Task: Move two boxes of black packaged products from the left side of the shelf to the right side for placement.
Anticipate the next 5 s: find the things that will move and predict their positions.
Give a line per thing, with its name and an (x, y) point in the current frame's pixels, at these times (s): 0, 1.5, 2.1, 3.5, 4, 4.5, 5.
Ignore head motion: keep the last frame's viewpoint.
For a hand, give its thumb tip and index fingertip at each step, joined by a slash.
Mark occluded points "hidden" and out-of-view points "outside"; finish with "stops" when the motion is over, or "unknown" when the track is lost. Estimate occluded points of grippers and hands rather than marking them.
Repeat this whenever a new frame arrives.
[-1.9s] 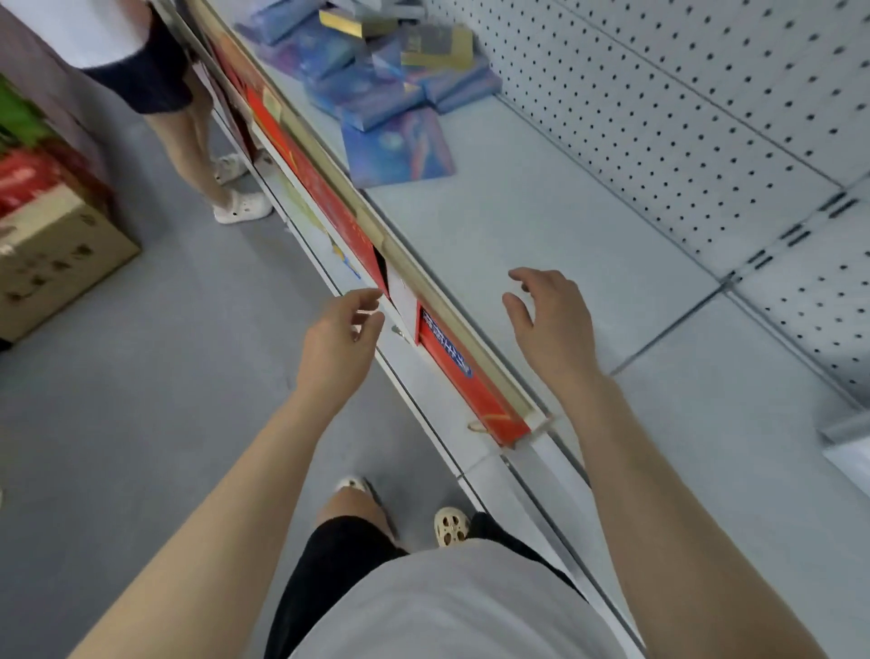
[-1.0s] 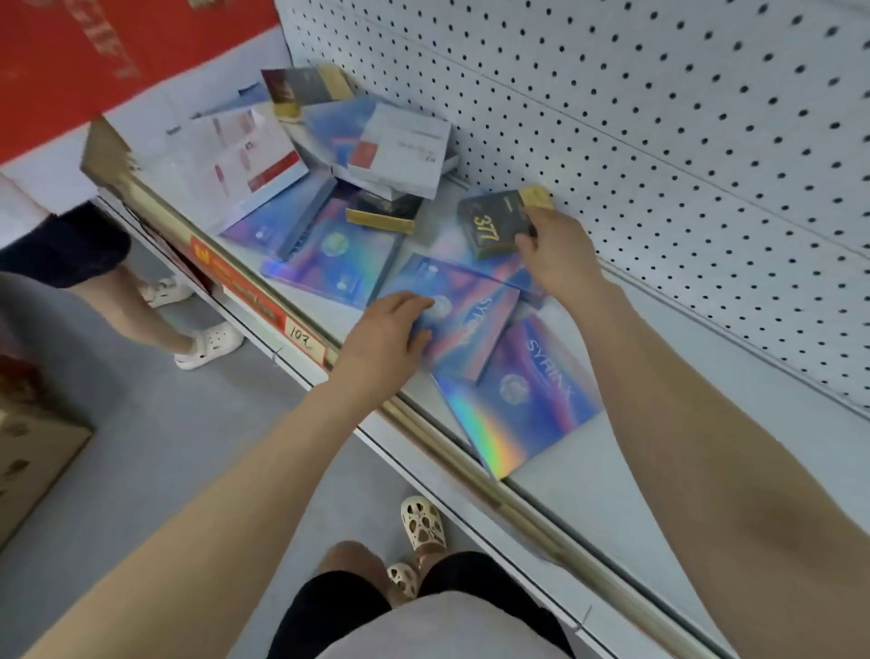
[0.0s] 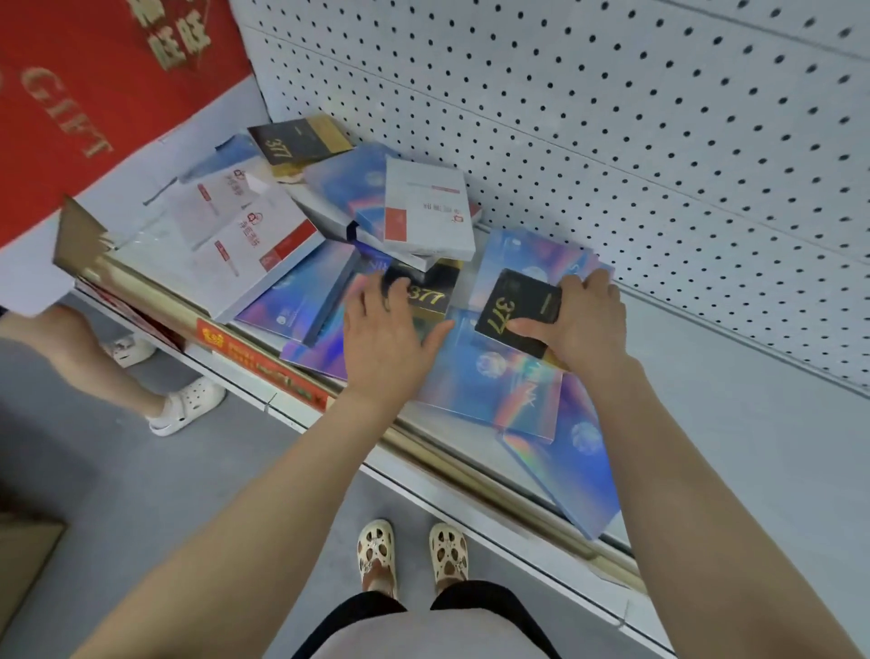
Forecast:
black and gold 377 box: (530, 315) (599, 339) outside outside outside outside outside
black and gold 377 box: (423, 294) (455, 353) (612, 559) outside outside outside outside
left hand: (442, 319)/(395, 288) (430, 367)/(424, 345) (586, 525)/(593, 532) outside outside outside outside
right hand: (511, 324)/(565, 297) (626, 356)/(648, 351) outside outside outside outside outside

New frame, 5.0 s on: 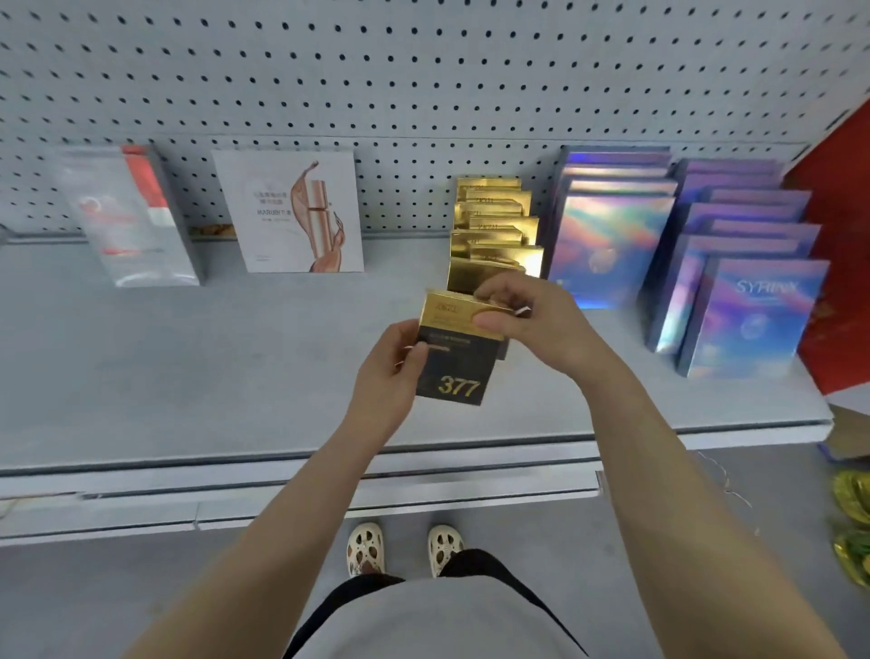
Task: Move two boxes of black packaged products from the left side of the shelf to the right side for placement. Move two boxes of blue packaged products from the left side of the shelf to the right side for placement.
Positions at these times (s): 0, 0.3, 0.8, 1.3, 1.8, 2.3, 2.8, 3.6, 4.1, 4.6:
black and gold 377 box: (459, 348) (503, 329) (496, 324) (517, 314) stops
left hand: (420, 342)/(425, 325) (456, 366)/(449, 337) (458, 365)/(455, 339) (269, 425)/(274, 398) outside outside outside outside outside outside
right hand: (475, 316)/(477, 298) (516, 315)/(520, 288) (510, 315)/(517, 277) (356, 368)/(352, 353) outside outside outside outside outside outside

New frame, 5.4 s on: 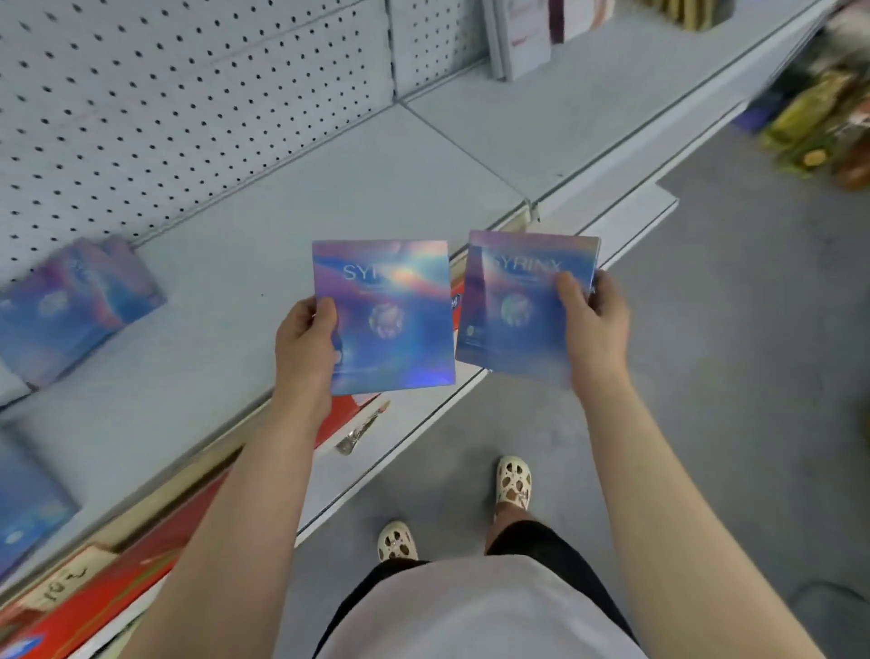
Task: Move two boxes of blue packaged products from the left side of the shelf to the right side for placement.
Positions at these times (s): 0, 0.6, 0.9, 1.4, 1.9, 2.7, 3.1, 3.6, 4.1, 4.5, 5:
blue holographic SYRINX box: (525, 306) (749, 192) (785, 102) (826, 25) outside outside outside outside stops
blue holographic SYRINX box: (385, 317) (622, 176) (651, 102) (722, 9) outside outside outside outside outside outside outside
left hand: (328, 302)/(337, 312) (573, 156)/(585, 168) (608, 84)/(618, 94) outside outside outside outside outside outside outside outside
right hand: (563, 278)/(565, 293) (788, 167)/(781, 179) (820, 79)/(818, 80) (863, 5)/(856, 18) outside outside outside outside outside outside outside

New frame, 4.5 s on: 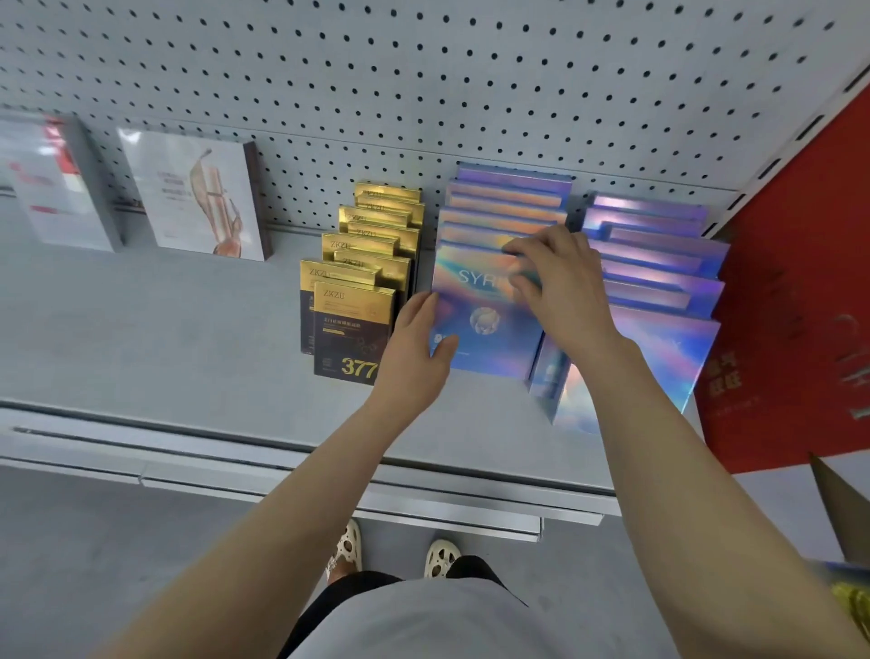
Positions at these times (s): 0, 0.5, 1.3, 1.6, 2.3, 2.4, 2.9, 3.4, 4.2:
left hand: (451, 336)/(437, 294) (300, 367)/(310, 341) outside outside outside outside outside outside outside
right hand: (524, 278)/(513, 250) (407, 310)/(402, 290) outside outside outside outside outside outside outside

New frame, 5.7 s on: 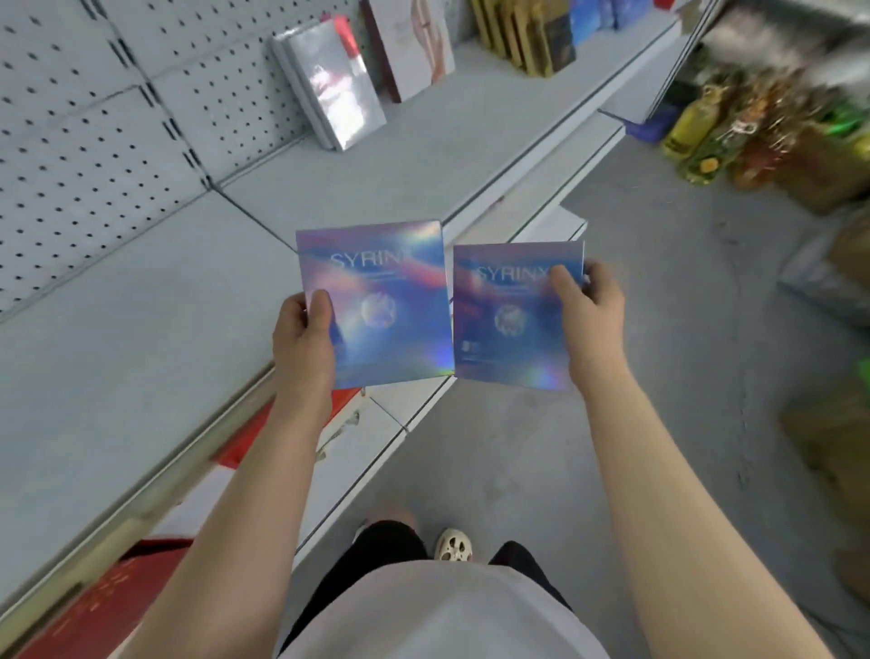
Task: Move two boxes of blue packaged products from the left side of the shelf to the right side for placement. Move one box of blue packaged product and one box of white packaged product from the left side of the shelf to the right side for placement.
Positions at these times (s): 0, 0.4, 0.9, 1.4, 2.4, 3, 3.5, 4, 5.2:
blue holographic SYRINX box: (517, 315) (586, 180) (647, 84) (703, 3) outside outside outside outside hidden
blue holographic SYRINX box: (377, 304) (455, 189) (533, 104) (597, 44) (611, 16) (608, 18) (573, 16) (570, 14) hidden
left hand: (318, 292)/(326, 314) (422, 159)/(428, 172) (521, 63)/(524, 76) (598, 1)/(602, 11) outside outside (607, 17)/(579, 8) (602, 18)/(578, 12) (508, 299)/(495, 291)
right hand: (557, 273)/(557, 270) (623, 150)/(622, 148) (676, 61)/(676, 64) outside outside outside outside outside (472, 206)/(457, 219)

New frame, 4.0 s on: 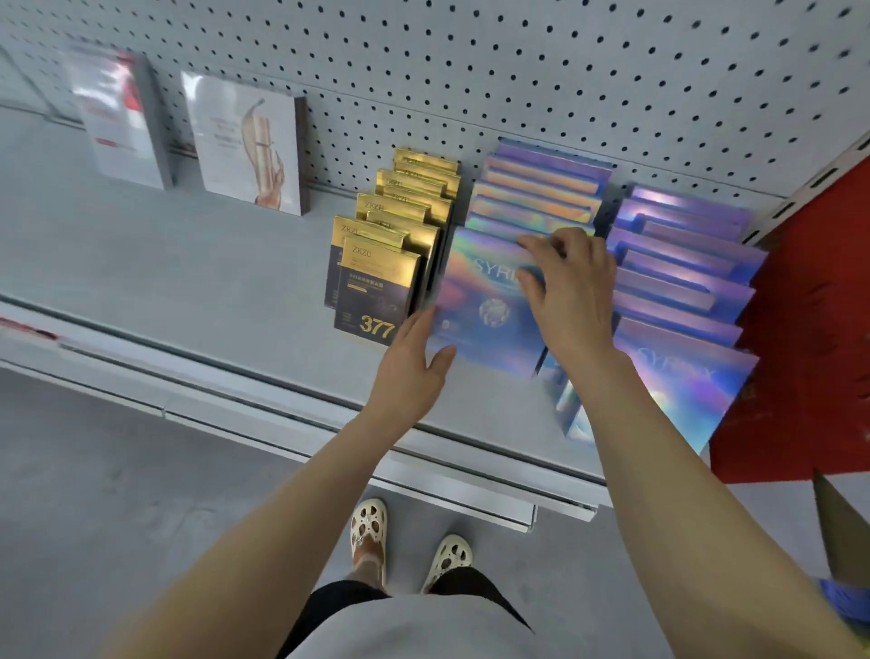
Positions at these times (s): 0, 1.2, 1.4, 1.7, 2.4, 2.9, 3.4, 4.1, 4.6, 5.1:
left hand: (447, 346)/(434, 304) outside outside outside outside outside outside outside outside outside
right hand: (529, 272)/(528, 240) outside outside outside outside outside outside outside outside outside

